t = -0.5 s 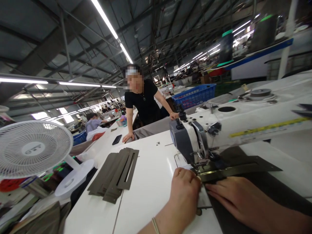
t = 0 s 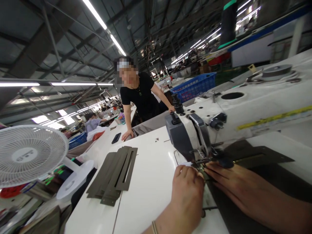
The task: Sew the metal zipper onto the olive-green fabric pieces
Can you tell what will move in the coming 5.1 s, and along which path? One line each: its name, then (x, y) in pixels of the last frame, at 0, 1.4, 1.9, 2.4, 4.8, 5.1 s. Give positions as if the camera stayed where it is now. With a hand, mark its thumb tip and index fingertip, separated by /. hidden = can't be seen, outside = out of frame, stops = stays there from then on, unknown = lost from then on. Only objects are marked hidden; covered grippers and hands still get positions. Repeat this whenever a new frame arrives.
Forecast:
olive-green fabric panel with zipper and facing: (251, 182) (251, 194) (245, 224) outside (252, 193) (256, 197)
left hand: (203, 184)/(202, 184) (198, 179)/(198, 180) (214, 213)/(221, 210) (229, 199)/(236, 198) (205, 196)/(206, 197) (205, 197)/(206, 197)
right hand: (220, 178)/(204, 173) (248, 174)/(235, 162) unknown

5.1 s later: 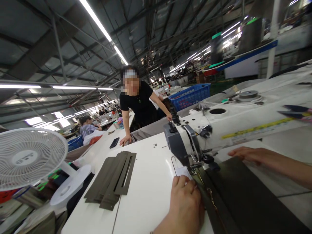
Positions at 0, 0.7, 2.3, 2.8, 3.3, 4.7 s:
olive-green fabric panel with zipper and facing: (241, 198) (235, 197) (242, 201) (243, 197) (236, 185) (225, 180)
left hand: (199, 200)/(200, 200) (193, 189)/(200, 185) (209, 209)/(212, 200) (215, 207)/(211, 200) (206, 195)/(206, 189) (199, 196)/(204, 186)

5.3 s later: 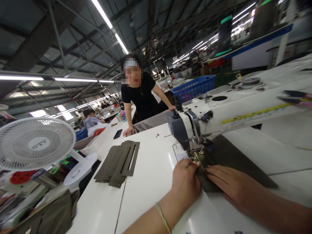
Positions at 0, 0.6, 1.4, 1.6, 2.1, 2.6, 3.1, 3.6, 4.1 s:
olive-green fabric panel with zipper and facing: (229, 162) (229, 158) (220, 151) (219, 152) (218, 151) (219, 151) (220, 152) (218, 152) (217, 149)
left hand: (195, 177)/(202, 169) (199, 173)/(203, 172) (196, 171)/(198, 167) (195, 172)/(195, 168) (193, 168)/(194, 165) (193, 169)/(196, 166) (194, 167)/(198, 167) (194, 165)/(196, 167) (192, 167)/(196, 166)
right hand: (226, 182)/(207, 177) (219, 173)/(203, 174) (211, 164)/(197, 162) (209, 163)/(194, 162) (203, 156)/(198, 162) (214, 166)/(197, 165) (217, 164)/(200, 164) (209, 157)/(197, 162) (209, 158)/(196, 161)

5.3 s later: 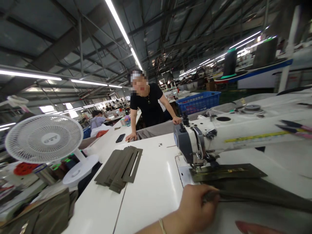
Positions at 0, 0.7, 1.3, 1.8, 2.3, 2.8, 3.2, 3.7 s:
olive-green fabric panel with zipper and facing: (244, 185) (234, 185) (235, 191) (236, 195) (240, 196) (239, 195) (236, 192) (237, 190)
left hand: (216, 198)/(222, 198) (196, 192)/(198, 200) unknown

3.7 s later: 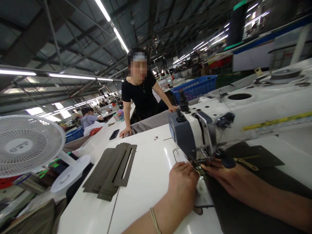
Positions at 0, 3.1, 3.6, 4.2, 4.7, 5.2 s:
olive-green fabric panel with zipper and facing: (251, 189) outside stops

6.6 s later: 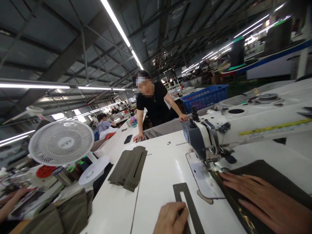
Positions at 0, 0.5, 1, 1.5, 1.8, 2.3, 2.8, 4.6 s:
olive-green fabric panel with metal zipper: (258, 195) (272, 212) (268, 204) (271, 198) (275, 201) (268, 207) (255, 187) (256, 185)
olive-green slotted facing strip: (188, 209) (227, 217) (233, 209) (222, 201) (222, 200) (235, 211) (227, 196) (230, 194)
left hand: (184, 231)/(190, 209) (205, 197)/(209, 183) (220, 195)/(221, 189) (200, 193)/(207, 185) (204, 193)/(210, 186) (221, 195)/(223, 192) (218, 180)/(218, 181) (212, 181)/(213, 180)
right hand: (240, 199)/(222, 183) (241, 213)/(227, 192) (243, 205)/(220, 186) (228, 194)/(215, 180) (229, 196)/(218, 180) (245, 210)/(219, 188) (237, 194)/(215, 177) (250, 205)/(227, 190)

